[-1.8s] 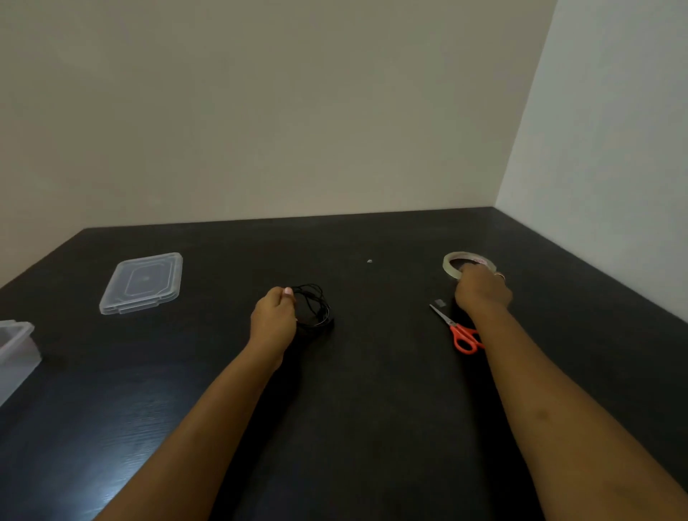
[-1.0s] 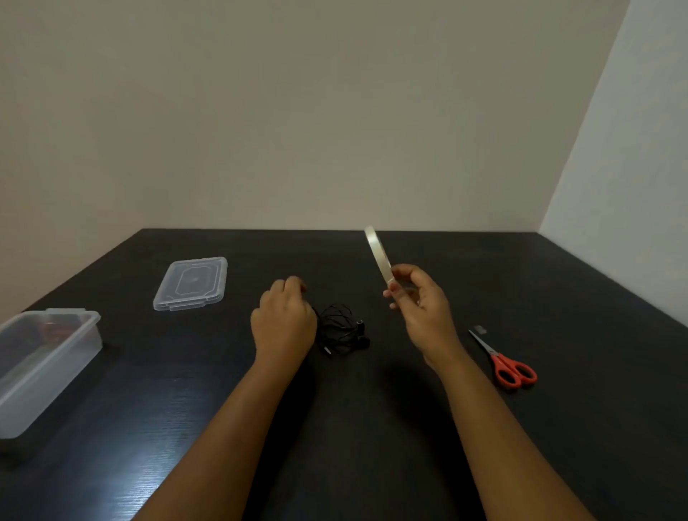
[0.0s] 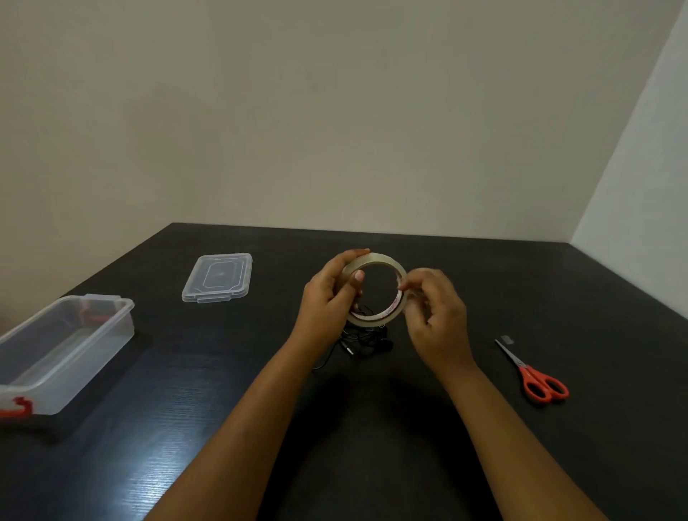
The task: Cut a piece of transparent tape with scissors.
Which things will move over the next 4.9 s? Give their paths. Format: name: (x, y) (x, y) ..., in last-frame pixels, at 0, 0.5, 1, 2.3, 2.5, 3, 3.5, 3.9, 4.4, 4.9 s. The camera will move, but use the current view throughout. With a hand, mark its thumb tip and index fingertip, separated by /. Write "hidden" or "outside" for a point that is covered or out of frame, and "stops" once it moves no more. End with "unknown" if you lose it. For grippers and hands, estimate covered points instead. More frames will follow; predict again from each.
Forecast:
roll of transparent tape: (372, 290) (387, 310) (357, 284) (409, 307) (428, 321) (378, 350) (387, 344) (383, 355) (379, 353) (387, 350)
left hand: (360, 273)/(368, 251) (378, 281)/(387, 273) (331, 266)/(342, 260) (396, 308)/(392, 291) (407, 290)/(404, 272) (407, 291)/(410, 302) (416, 320)/(408, 273) (421, 337)/(431, 310) (419, 339)/(429, 298) (425, 331)/(437, 292)
right hand: (410, 293)/(399, 287) (396, 287)/(389, 264) (376, 297)/(386, 256) (438, 268)/(433, 264) (425, 271)/(422, 271) (409, 285)/(403, 289) (419, 280)/(414, 283) (421, 286)/(422, 277) (489, 320)/(493, 316) (538, 385)/(535, 378)

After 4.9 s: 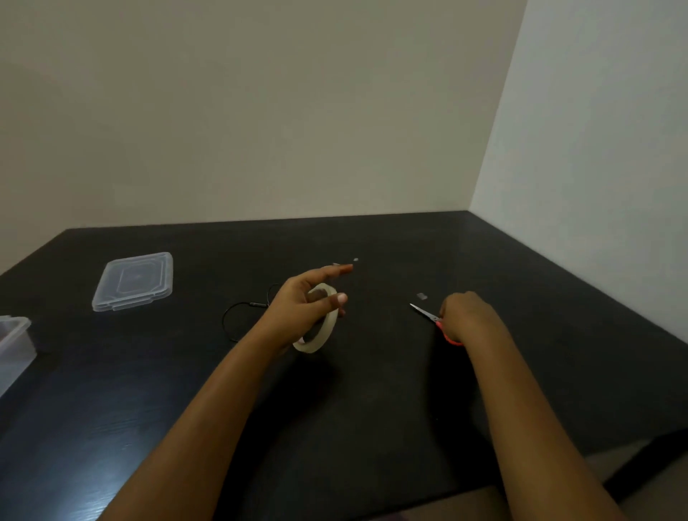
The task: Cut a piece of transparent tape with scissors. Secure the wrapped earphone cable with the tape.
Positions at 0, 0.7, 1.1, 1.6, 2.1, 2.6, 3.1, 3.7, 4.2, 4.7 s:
roll of transparent tape: (316, 319) (324, 319) (325, 325) (330, 331) (326, 332) (326, 331) (324, 329) (382, 272) (428, 285) (425, 284)
red-handled scissors: (439, 322) (410, 315) (378, 310) (374, 309) (381, 302) (387, 323) (384, 323) stops
left hand: (348, 296)/(354, 260) (343, 307)/(342, 246) (345, 315)/(354, 251) (351, 325)/(364, 258) (349, 319)/(357, 250) (350, 315)/(352, 247) (347, 309)/(337, 236) (340, 280)/(325, 233) (345, 296)/(347, 259) (319, 278)/(329, 255)
right hand: (445, 327)/(443, 323) (422, 327)/(416, 317) (383, 330)/(368, 307) (383, 325)/(365, 311) (391, 317)/(376, 304) (393, 336)/(397, 330) (342, 295)/(334, 312) (386, 276)/(378, 268) (440, 295)/(424, 286) (320, 243)/(306, 249)

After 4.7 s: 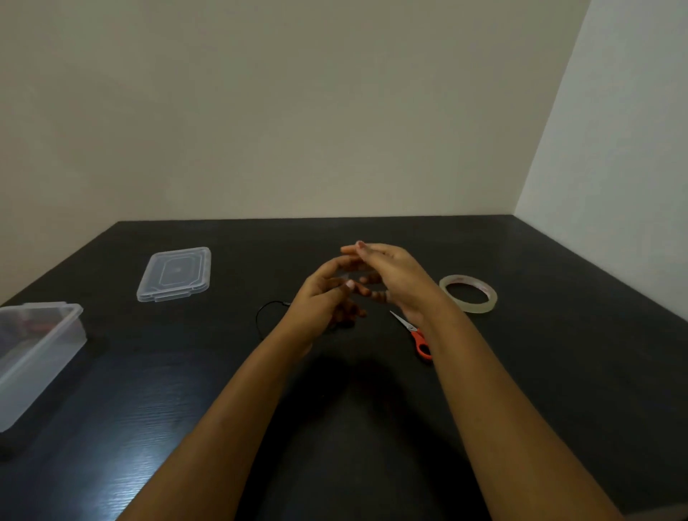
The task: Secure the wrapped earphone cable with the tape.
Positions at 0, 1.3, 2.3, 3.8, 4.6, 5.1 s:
black earphone cable: (274, 313) (319, 310) (321, 301) (324, 295) (330, 302) (327, 296)
left hand: (354, 282)/(366, 258) (279, 303)/(275, 311) (319, 299)/(311, 273) (326, 285)/(329, 277) (321, 287)/(332, 271) (310, 276)/(322, 273)
right hand: (357, 246)/(341, 251) (359, 282)/(343, 279) (316, 292)/(326, 292) (309, 304)/(317, 295) (336, 283)/(330, 279) (337, 299)/(328, 271)

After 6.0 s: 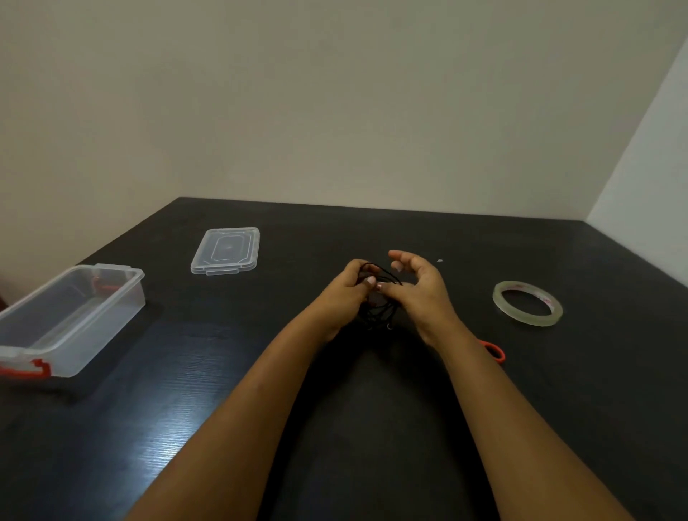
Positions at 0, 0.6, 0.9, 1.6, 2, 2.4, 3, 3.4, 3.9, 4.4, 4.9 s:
black earphone cable: (378, 295) (372, 283) (374, 283) (377, 292) (375, 296) (374, 298) (377, 304) (374, 304) (367, 309) (369, 312) (366, 316)
left hand: (373, 276)/(382, 270) (349, 256)/(368, 256) (353, 257)/(373, 246) (359, 257)/(378, 261) (368, 260)/(376, 264) (365, 265)/(373, 265) (372, 275)/(378, 275) (367, 278)/(375, 276) (363, 280)/(371, 266) (367, 278)/(378, 281) (369, 282)/(379, 289)
right hand: (377, 285)/(388, 251) (377, 279)/(380, 256) (382, 274)/(385, 254) (369, 286)/(357, 272) (379, 288)/(364, 262) (375, 294)/(362, 267) (369, 297)/(364, 264) (367, 293)/(378, 275) (368, 293)/(370, 287) (372, 285)/(373, 288) (372, 285)/(370, 286)

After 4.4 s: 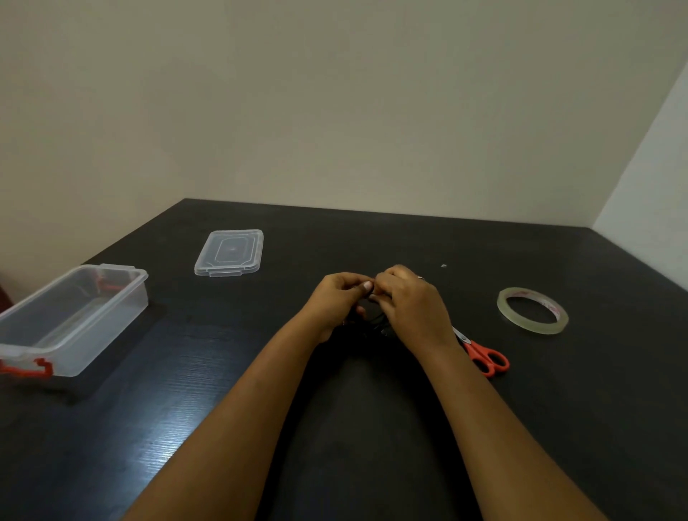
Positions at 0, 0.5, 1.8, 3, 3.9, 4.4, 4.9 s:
black earphone cable: (371, 317) (368, 321) (365, 323) (373, 314) (376, 297) (375, 298) (370, 300)
left hand: (369, 283)/(380, 286) (371, 286)/(381, 294) (366, 286)/(374, 294) (373, 283)/(373, 276) (370, 279)/(365, 269) (361, 277)/(361, 274) (357, 277)/(357, 275)
right hand: (375, 290)/(375, 293) (375, 290)/(373, 291) (372, 289)/(377, 292) (382, 281)/(379, 281) (399, 275)/(389, 273) (385, 274)/(386, 271) (388, 275)/(383, 270)

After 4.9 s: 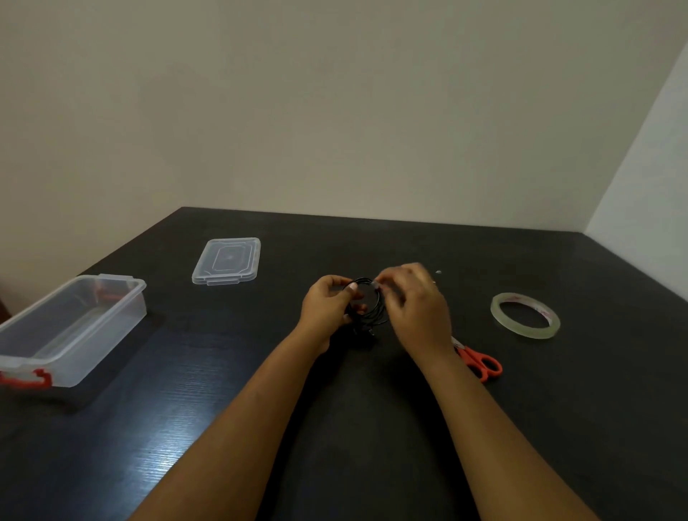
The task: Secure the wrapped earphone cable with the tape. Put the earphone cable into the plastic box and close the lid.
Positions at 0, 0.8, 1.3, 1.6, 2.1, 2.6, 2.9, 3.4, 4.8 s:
black earphone cable: (367, 306) (362, 307) (256, 310) (100, 289) (59, 318) (91, 334) (122, 326) (312, 330) hidden
clear plastic box with red latches: (71, 329) (71, 329) (71, 329) (71, 329) (71, 329) (77, 331) (113, 322) (324, 327) (355, 329)
clear plastic lid: (227, 261) (227, 261) (227, 261) (227, 261) (227, 261) (227, 261) (227, 261) (227, 261) (229, 247)
small piece of transparent tape: (375, 285) (375, 287) (260, 282) (105, 258) hidden hidden hidden hidden hidden
left hand: (353, 284)/(353, 282) (343, 287)/(345, 281) (226, 290)/(239, 290) (35, 285)/(55, 285) (22, 316)/(19, 318) outside (47, 331)/(45, 315) (269, 301)/(266, 289) (199, 275)/(203, 263)
right hand: (384, 282)/(379, 277) (384, 281)/(370, 285) (270, 303)/(272, 298) (126, 279)/(125, 274) (72, 307)/(87, 299) (119, 302)/(123, 294) (148, 298)/(143, 299) (331, 330)/(327, 328) (247, 264)/(250, 260)

